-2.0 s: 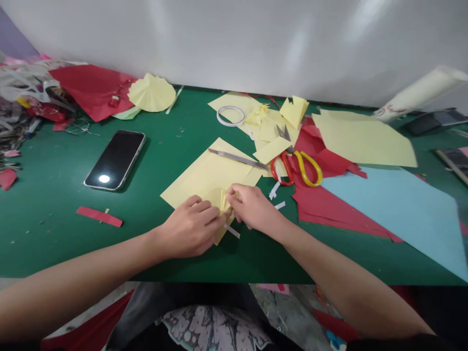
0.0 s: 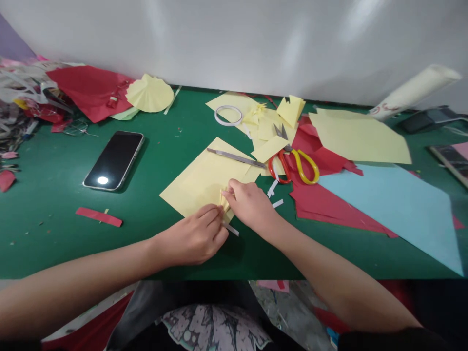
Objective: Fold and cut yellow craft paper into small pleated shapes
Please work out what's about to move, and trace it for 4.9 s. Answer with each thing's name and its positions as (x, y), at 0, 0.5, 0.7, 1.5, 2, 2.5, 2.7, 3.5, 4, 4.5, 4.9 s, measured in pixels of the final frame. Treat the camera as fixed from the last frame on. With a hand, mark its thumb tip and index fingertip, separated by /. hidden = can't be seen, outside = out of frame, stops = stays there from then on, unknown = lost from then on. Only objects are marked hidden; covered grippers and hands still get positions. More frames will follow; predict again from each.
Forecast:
left hand: (220, 235)/(222, 228) (219, 230)/(221, 224) (217, 229)/(228, 214) (216, 231)/(226, 216) (218, 232)/(225, 216) (218, 234)/(226, 217) (218, 230)/(225, 217) (216, 227)/(223, 216) (215, 223)/(225, 216) stops
right hand: (226, 191)/(231, 196) (226, 192)/(231, 194) (225, 201)/(232, 195) (241, 190)/(243, 191) (231, 196)/(233, 193) (236, 184)/(237, 185) (228, 199)/(229, 195) (227, 194)/(229, 197) (224, 197)/(232, 202) (225, 197)/(227, 198) (230, 202)/(233, 200)

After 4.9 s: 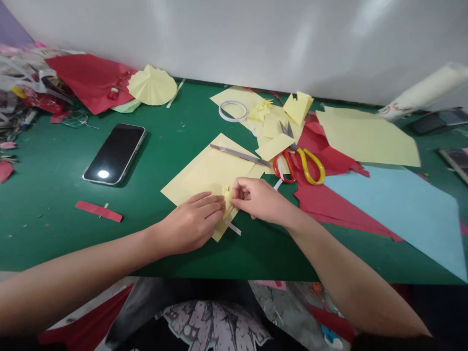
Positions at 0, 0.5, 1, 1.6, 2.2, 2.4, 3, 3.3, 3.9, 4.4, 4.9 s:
left hand: (215, 221)/(227, 214) (216, 223)/(226, 216) (216, 228)/(226, 220) (217, 226)/(227, 215) (216, 226)/(229, 214) (216, 229)/(227, 219) (207, 227)/(218, 223) (202, 211)/(208, 213) (202, 211)/(209, 211) (205, 212)/(217, 214) (210, 215)/(224, 213)
right hand: (233, 200)/(236, 199) (230, 198)/(224, 194) (235, 195)/(227, 204) (235, 192)/(229, 200) (234, 194)/(228, 201) (228, 200)/(227, 203) (228, 198)/(227, 205) (227, 198)/(224, 207) (224, 204)/(216, 209) (238, 217)/(230, 212) (239, 221)/(226, 220)

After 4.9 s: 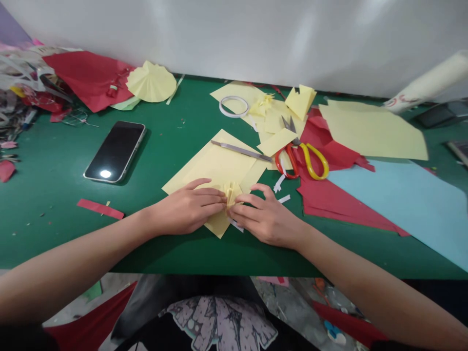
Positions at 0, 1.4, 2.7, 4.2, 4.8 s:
left hand: (212, 212)/(226, 210) (214, 235)/(229, 213) (214, 238)/(231, 215) (216, 234)/(234, 216) (216, 229)/(230, 217)
right hand: (242, 218)/(228, 216) (241, 222)/(228, 217) (239, 216)/(229, 211) (231, 220)/(230, 187) (240, 202)/(236, 184)

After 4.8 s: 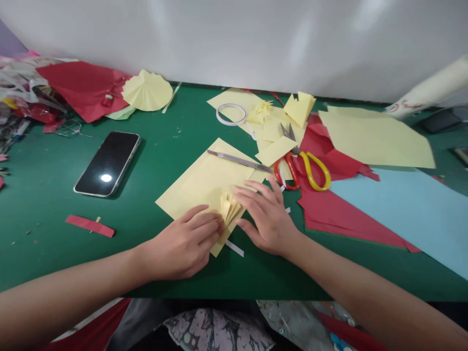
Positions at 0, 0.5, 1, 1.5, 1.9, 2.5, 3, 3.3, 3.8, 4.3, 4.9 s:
left hand: (210, 247)/(225, 234) (209, 242)/(228, 228) (210, 239)/(229, 223) (211, 240)/(228, 219) (211, 240)/(228, 221) (212, 239)/(230, 219) (210, 240)/(224, 227) (210, 243)/(230, 229) (211, 240)/(233, 221) (212, 243)/(229, 225) (214, 244)/(230, 228)
right hand: (235, 219)/(232, 198) (241, 222)/(234, 215) (239, 229)/(230, 218) (242, 214)/(231, 211) (240, 206)/(231, 205) (238, 206)/(231, 208) (237, 210)/(232, 213) (237, 208)/(232, 208) (235, 209)/(227, 209) (222, 204)/(222, 198) (225, 201)/(226, 201)

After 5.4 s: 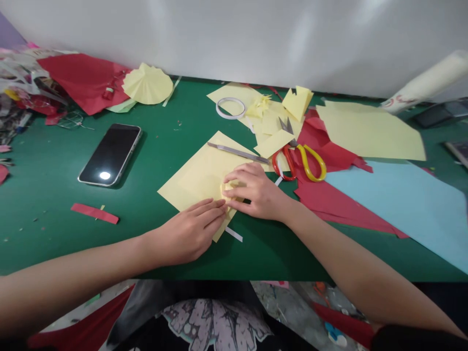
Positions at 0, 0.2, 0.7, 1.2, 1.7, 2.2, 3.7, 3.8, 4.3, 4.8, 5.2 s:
small pleated yellow paper piece: (227, 195) (227, 194) (227, 195) (225, 197) (224, 198) (223, 197) (225, 197) (224, 198) (225, 194) (226, 184) (225, 182)
left hand: (211, 231)/(230, 216) (211, 231)/(230, 215) (211, 224)/(230, 215) (211, 219)/(223, 210) (209, 218)/(223, 209) (209, 218)/(216, 216) (211, 219)/(225, 207) (211, 212)/(223, 201) (212, 219)/(220, 211) (213, 217)/(224, 203) (211, 210)/(220, 205)
right hand: (228, 200)/(226, 198) (231, 203)/(224, 197) (236, 197)/(238, 197) (237, 207)/(229, 207) (236, 213)/(225, 207) (237, 203)/(226, 197) (231, 201)/(221, 191) (231, 201)/(222, 191) (228, 204)/(232, 192) (227, 195)/(237, 182) (226, 186)/(232, 184)

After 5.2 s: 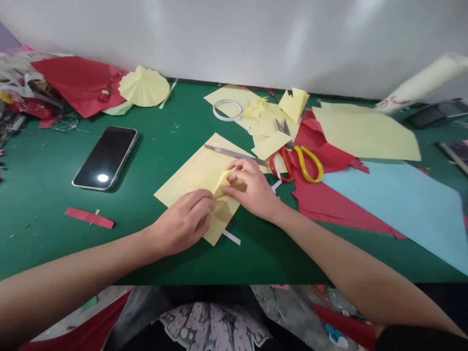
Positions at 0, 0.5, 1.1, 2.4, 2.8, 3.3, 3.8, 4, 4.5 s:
small pleated yellow paper piece: (222, 184) (218, 188) (214, 192) (213, 201) stops
left hand: (208, 214)/(218, 208) (213, 199)/(224, 201) (219, 205)/(220, 210) (224, 221)/(228, 217) (224, 213)/(232, 216) (223, 214)/(224, 224) (221, 233)/(231, 223) (222, 230)/(230, 223) (224, 217)/(227, 223)
right hand: (223, 188)/(230, 187) (220, 191)/(223, 194) (218, 195)/(218, 198) (215, 192)/(220, 198) (210, 202)/(220, 208) (210, 202)/(220, 207) (213, 199)/(220, 206) (211, 199)/(220, 206) (212, 197)/(219, 202)

